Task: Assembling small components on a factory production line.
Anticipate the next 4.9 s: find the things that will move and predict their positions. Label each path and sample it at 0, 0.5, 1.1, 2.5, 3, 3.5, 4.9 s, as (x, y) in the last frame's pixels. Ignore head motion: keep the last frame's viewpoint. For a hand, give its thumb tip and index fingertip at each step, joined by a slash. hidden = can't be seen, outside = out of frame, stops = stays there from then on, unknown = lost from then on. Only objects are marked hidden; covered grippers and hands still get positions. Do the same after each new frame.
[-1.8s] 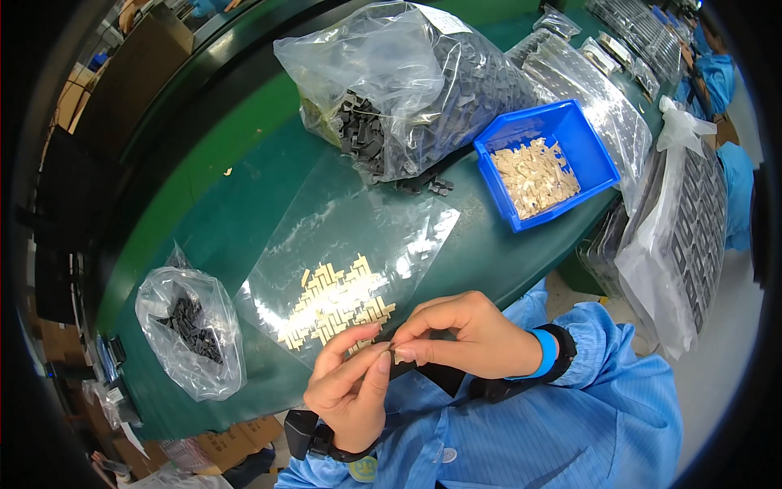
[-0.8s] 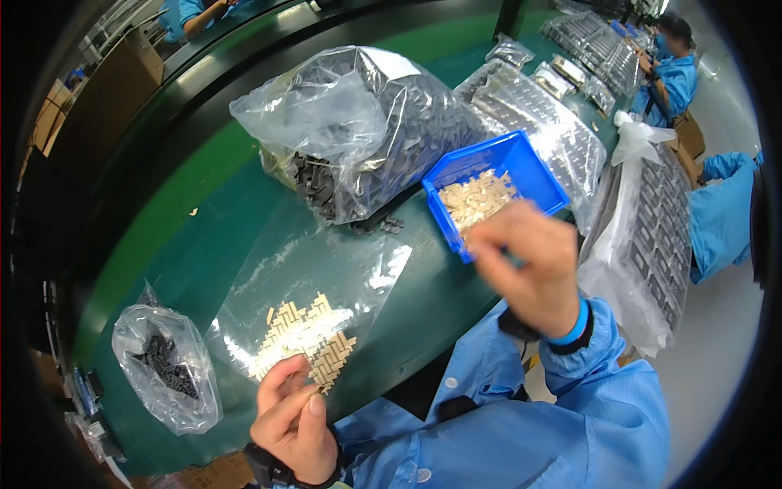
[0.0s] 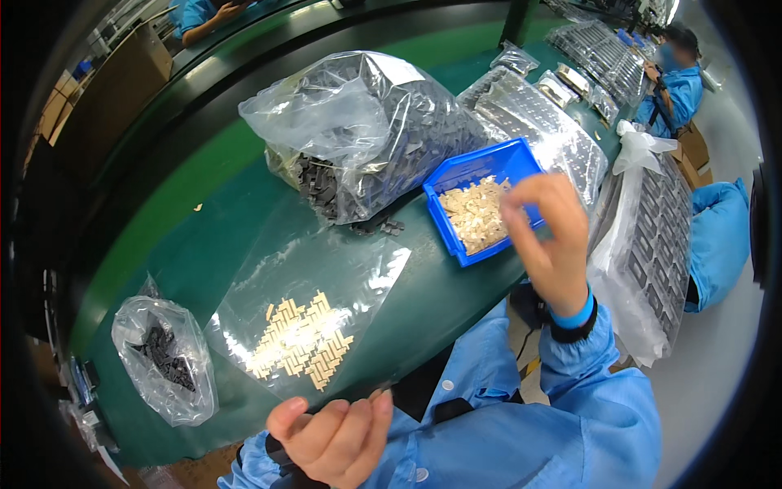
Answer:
small black and amber flex sticker: (386, 388) (394, 373) (464, 299) hidden (440, 340) (430, 320) (404, 348)
left hand: (364, 410)/(386, 405) (382, 386)/(389, 386) (386, 256)/(396, 222) (356, 268)/(358, 259) (355, 257)/(362, 244) (356, 261)/(359, 247) (373, 378)/(363, 355)
right hand: (511, 212)/(515, 204) (400, 366)/(394, 364) (474, 304)/(477, 296) (498, 447)/(474, 440) (460, 345)/(469, 340) (446, 332)/(455, 324) (424, 380)/(431, 347)

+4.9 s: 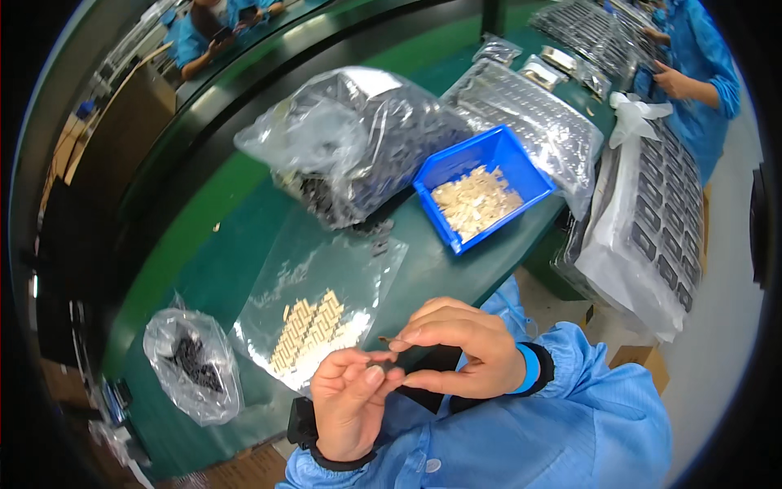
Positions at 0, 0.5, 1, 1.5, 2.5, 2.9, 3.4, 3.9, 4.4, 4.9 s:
small black and amber flex sticker: (387, 340) (358, 354) (371, 366) (357, 356) (361, 354) (361, 355) (363, 356) (355, 355) (353, 363) (356, 361)
small black plastic housing: (381, 366) (365, 383) (366, 370) (358, 363) (364, 360) (363, 361) (364, 361) (355, 359) (353, 367) (356, 366)
left hand: (369, 372)/(359, 351) (364, 398)/(359, 372) (350, 382)/(351, 363) (355, 377)/(351, 359) (357, 375)/(352, 358) (356, 375)/(351, 357) (356, 374)/(355, 359) (352, 375)/(345, 362) stops
right hand: (412, 370)/(409, 338) (380, 383)/(363, 350) (379, 367)/(373, 355) (371, 359)/(368, 356) (372, 362)/(370, 353) (371, 365)/(370, 357) (371, 365)/(372, 359) (371, 361)/(372, 356) (363, 363)/(365, 354) (366, 369)/(369, 363)

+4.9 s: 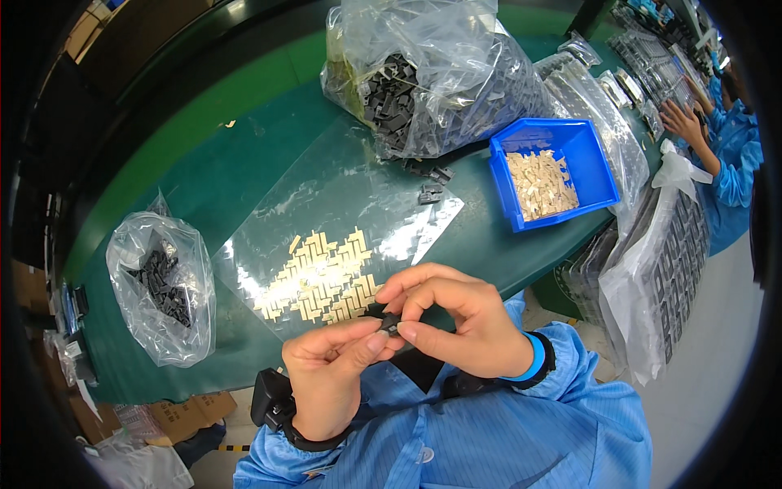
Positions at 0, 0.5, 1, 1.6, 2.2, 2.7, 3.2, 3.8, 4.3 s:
small black and amber flex sticker: (391, 319) (394, 310) (393, 311) (395, 313) (397, 312) (398, 312) (396, 314) (393, 320) (382, 336)

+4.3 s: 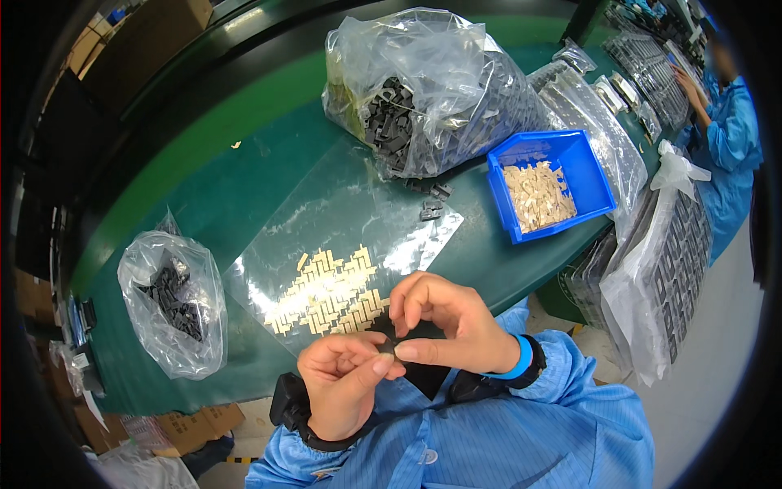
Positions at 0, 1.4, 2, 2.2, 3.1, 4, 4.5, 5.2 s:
clear plastic sheet with tan stickers: (342, 254) (342, 254) (342, 254) (342, 254) (351, 268) (350, 268) (357, 271) (362, 260)
small black and amber flex sticker: (387, 347) (386, 339) (375, 330) (374, 329) hidden hidden hidden hidden
small black plastic housing: (386, 348) (386, 340) (375, 332) (374, 330) hidden hidden hidden hidden
small black and amber flex sticker: hidden hidden hidden hidden hidden hidden (340, 330) (356, 378)
left hand: (380, 360)/(372, 349) (365, 342)/(387, 328) (352, 333)/(375, 331) (350, 334)/(370, 331) (311, 415)/(310, 415) (340, 377)/(333, 363) (335, 379)/(332, 379) (357, 391)/(369, 377)
right hand: (404, 349)/(408, 342) (389, 354)/(390, 335) (389, 328)/(387, 333) (382, 336)/(392, 330) (373, 385)/(363, 373) (337, 369)/(323, 353) (367, 339)/(354, 326) (379, 393)/(364, 376)

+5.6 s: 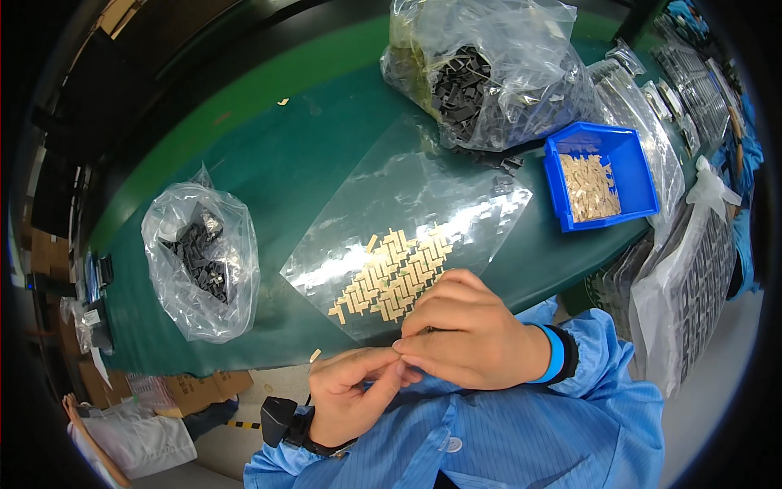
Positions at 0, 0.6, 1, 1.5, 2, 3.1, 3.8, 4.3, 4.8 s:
small black and amber flex sticker: (392, 347) (389, 334) (394, 336) (391, 339) (396, 338) (496, 336) (515, 295) (527, 265) (453, 310)
small black plastic housing: hidden hidden hidden hidden hidden hidden hidden (473, 269) (433, 319)
left hand: (397, 364)/(405, 351) (381, 342)/(396, 336) (391, 346)/(399, 332) (387, 346)/(382, 334) (382, 343)/(399, 335) (469, 340)/(491, 348) (487, 211)/(494, 192) (472, 282)/(480, 245) (402, 319)/(410, 307)
right hand: (414, 361)/(407, 348) (412, 341)/(404, 326) (413, 342)/(408, 328) (408, 343)/(401, 338) (408, 342)/(400, 329) (512, 321)/(497, 310) unknown

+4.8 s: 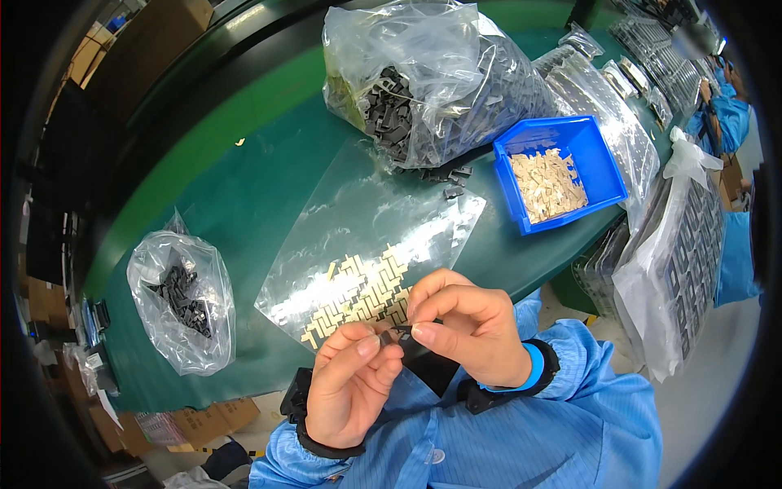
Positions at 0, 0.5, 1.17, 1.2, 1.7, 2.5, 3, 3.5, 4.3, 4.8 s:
small black and amber flex sticker: (404, 329) (397, 326) (385, 326) (385, 326) (386, 323) (386, 327) (382, 335) (382, 349) (385, 346) (379, 333)
left hand: (362, 340)/(367, 328) (371, 349)/(377, 324) (384, 351)/(375, 324) (384, 352)/(375, 324) (389, 351)/(375, 324) (376, 349)/(374, 325) (369, 353)/(367, 333) (381, 363)/(368, 329) (379, 361)/(384, 320) (358, 347)/(379, 328)
right hand: (419, 336)/(415, 329) (412, 335)/(408, 328) (404, 336)/(396, 328) (403, 335)/(396, 328) (401, 334)/(396, 327) (399, 336)/(397, 329) (402, 329)/(402, 308) (402, 343)/(391, 339) (397, 338)/(390, 336) (383, 345)/(399, 335)

